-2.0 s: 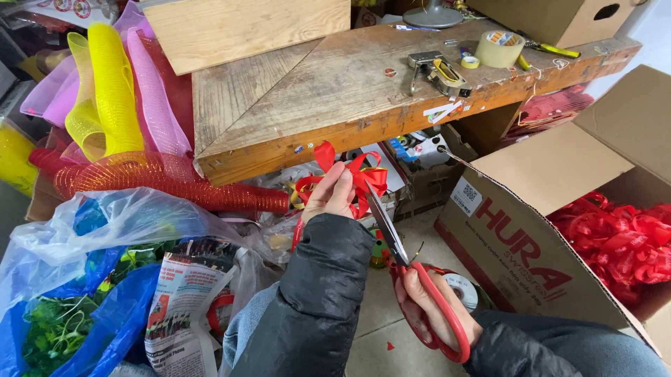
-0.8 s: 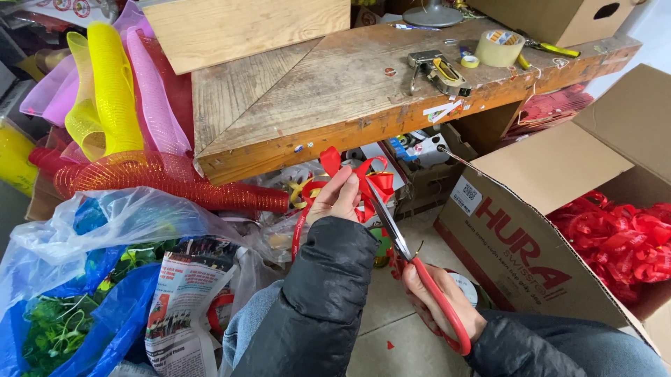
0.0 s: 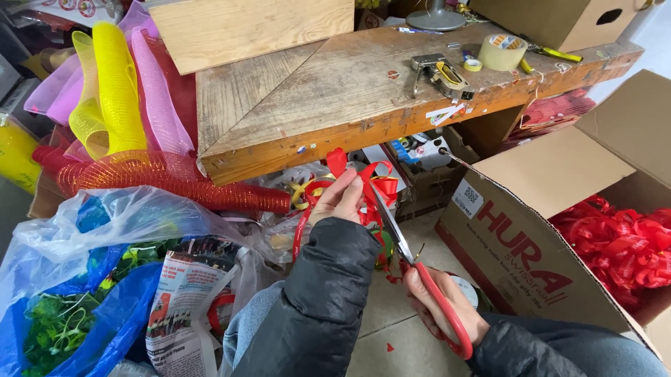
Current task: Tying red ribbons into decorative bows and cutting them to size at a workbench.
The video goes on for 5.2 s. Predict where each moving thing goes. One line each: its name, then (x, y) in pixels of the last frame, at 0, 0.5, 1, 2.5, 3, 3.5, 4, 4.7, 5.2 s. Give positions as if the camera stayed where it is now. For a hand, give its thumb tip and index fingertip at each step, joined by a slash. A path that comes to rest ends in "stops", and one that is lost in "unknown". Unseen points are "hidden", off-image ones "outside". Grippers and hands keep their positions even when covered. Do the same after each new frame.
red-handled scissors: (413, 264) (413, 264) (433, 196) (348, 103) stops
red ribbon bow: (360, 186) (360, 187) (319, 185) (655, 160) outside stops
long red printed ribbon: hidden hidden (411, 283) (411, 283) (411, 283) (411, 283) (398, 217) (404, 209) (444, 241)
left hand: (358, 184)/(351, 174) (356, 184)/(349, 173) (318, 179)/(310, 168) (350, 187)/(345, 184) (358, 191)/(359, 188) (340, 204)/(343, 197) (337, 212)/(340, 210) (386, 202)/(388, 184) (422, 237)/(427, 211)
right hand: (405, 271)/(413, 298) (413, 266)/(393, 291) (420, 198)/(423, 227) outside (433, 260)/(430, 253) (411, 304)/(413, 304) (442, 256)/(444, 263) (467, 196)/(457, 182) (441, 253)/(448, 233)

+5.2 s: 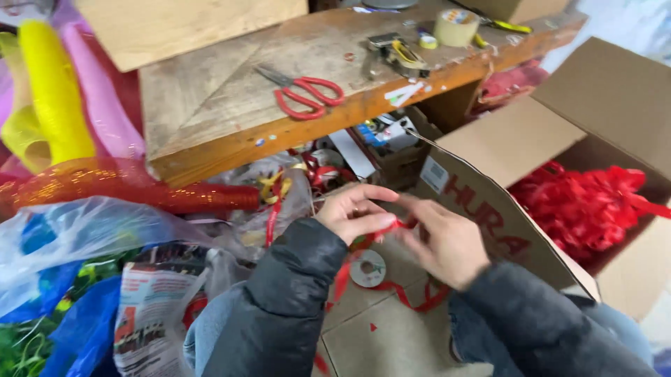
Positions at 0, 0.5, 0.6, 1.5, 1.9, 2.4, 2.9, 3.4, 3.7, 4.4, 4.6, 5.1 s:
long red printed ribbon: (386, 226) (386, 231) (377, 233) (406, 208) (398, 207) (411, 199) (422, 198) (402, 199) (388, 195) (362, 198) (362, 200) (384, 208)
thin gold wire tie: hidden hidden hidden hidden hidden hidden hidden hidden hidden (529, 216) (548, 192) (410, 207)
left hand: (386, 220)/(390, 194) (391, 218)/(399, 202) (380, 209)/(388, 194) (389, 217)/(394, 197) (385, 211)/(385, 193) (388, 214)/(386, 208) (398, 223)/(393, 209) (393, 217)/(386, 211) (385, 213)/(379, 207) (367, 202)/(366, 199) (368, 201)/(367, 197) (389, 211)/(382, 206)
right hand: (408, 233)/(414, 213) (406, 224)/(403, 214) (432, 206)/(432, 201) (427, 197)/(421, 178) (405, 206)/(403, 183) (424, 180)/(415, 175) (425, 171)/(413, 167) (410, 197)/(401, 179) (406, 192)/(408, 171) (520, 202)/(522, 206) (568, 185)/(555, 187) (429, 201)/(425, 197)

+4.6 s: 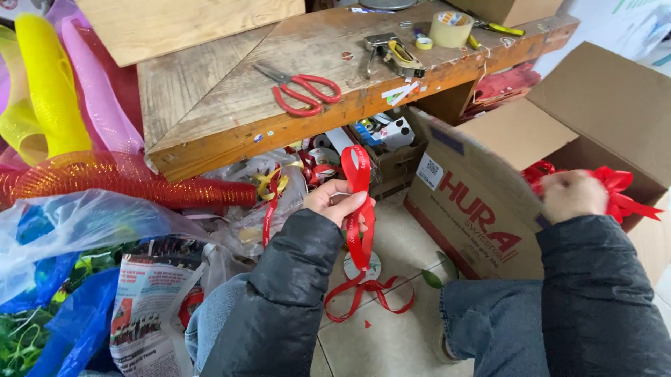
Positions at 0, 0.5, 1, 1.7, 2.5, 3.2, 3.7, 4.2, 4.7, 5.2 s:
long red printed ribbon: (359, 193) (379, 202) (383, 204) (383, 206) (387, 207) (387, 201) (386, 200) (393, 203) (401, 205) (443, 176)
thin gold wire tie: (539, 191) (405, 202) (400, 205) (398, 207) (394, 212) (397, 206) (397, 206) (396, 208) hidden hidden
left hand: (365, 197)/(364, 193) (385, 206)/(378, 202) (390, 210)/(382, 203) (387, 210)/(380, 204) (387, 208)/(382, 204) (383, 206)/(381, 199) (382, 204)/(382, 198) (386, 207)/(386, 201) (396, 215)/(397, 210) (404, 208)/(416, 223)
right hand: (557, 184)/(545, 186) (423, 196)/(419, 192) (412, 201)/(409, 198) (407, 206)/(404, 202) (401, 213)/(396, 210) (405, 205)/(401, 207) (405, 203)/(398, 206) (401, 206)/(395, 211) (394, 210)/(389, 208) (439, 172)/(439, 165)

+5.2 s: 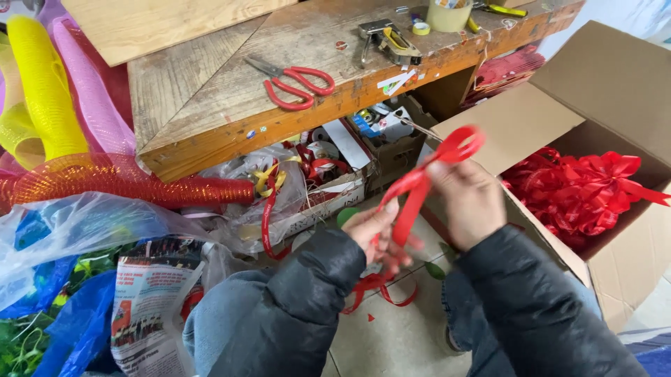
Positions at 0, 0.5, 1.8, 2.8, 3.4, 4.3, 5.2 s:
long red printed ribbon: (435, 168) (428, 204) (393, 298) (404, 203) (402, 202) (396, 202) (421, 202)
left hand: (396, 202)/(409, 216) (332, 146)/(318, 168) (417, 251)/(415, 250) (379, 208)/(371, 180) (383, 210)/(375, 177) (381, 214)/(380, 182) (379, 216)/(374, 208)
right hand: (431, 163)/(431, 156) (468, 210)/(449, 214) (355, 314)/(347, 307) (401, 195)/(394, 191) (403, 193)/(394, 191) (384, 202)/(384, 197) (409, 203)/(402, 201)

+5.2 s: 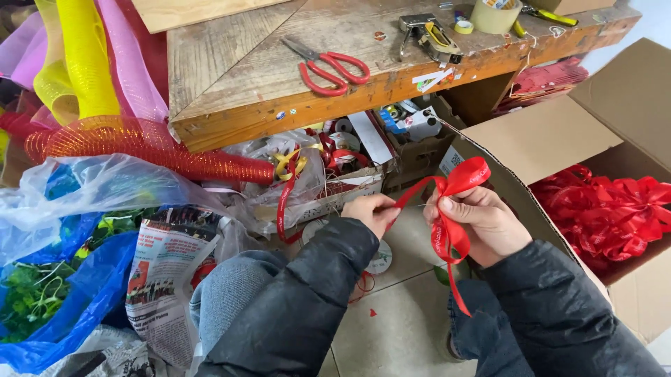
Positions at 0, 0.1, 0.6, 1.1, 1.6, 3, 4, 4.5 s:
long red printed ribbon: (447, 201) (440, 199) (431, 198) (425, 198) (429, 196) (489, 180) (404, 267) (428, 194)
left hand: (399, 211)/(395, 203) (401, 204)/(394, 195) (401, 208)/(402, 186) (402, 211)/(408, 187) (408, 208)/(409, 179) (365, 214)/(377, 223) (450, 220)/(442, 222) (396, 193)/(385, 180)
right hand: (437, 199)/(429, 197) (432, 204)/(426, 198) (418, 202)/(417, 194) (421, 202)/(421, 193) (423, 194)/(419, 191) (501, 169)/(487, 168) (382, 286)/(382, 280) (420, 191)/(416, 190)

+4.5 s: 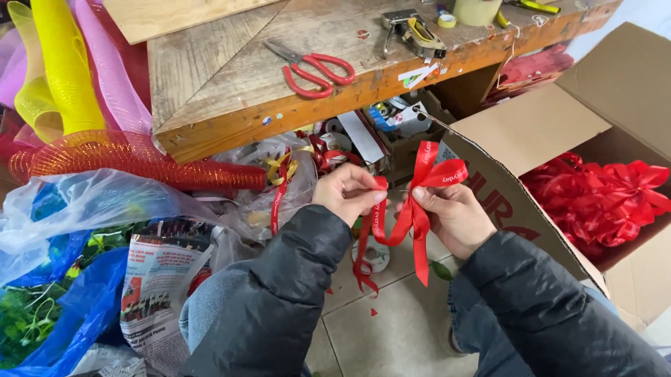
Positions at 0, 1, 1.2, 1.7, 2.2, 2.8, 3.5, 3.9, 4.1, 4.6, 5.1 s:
long red printed ribbon: (418, 193) (419, 192) (419, 191) (412, 199) (434, 191) (423, 198) (417, 196) (420, 194) (422, 193) (415, 198) (409, 202)
left hand: (386, 194)/(375, 181) (401, 202)/(394, 167) (395, 203)/(387, 169) (397, 211)/(399, 178) (396, 214)/(386, 185) (391, 202)/(385, 190) (393, 207)/(393, 181) (397, 206)/(393, 178) (396, 203)/(390, 176) (401, 204)/(393, 175) (397, 210)/(393, 179)
right hand: (410, 191)/(406, 189) (414, 188)/(406, 188) (410, 189)/(404, 187) (391, 195)/(392, 195) (424, 196)/(411, 187) (418, 204)/(412, 192) (411, 199)/(410, 190) (405, 193)/(407, 190) (413, 189)/(409, 188) (405, 196)/(400, 194) (395, 205)/(394, 200)

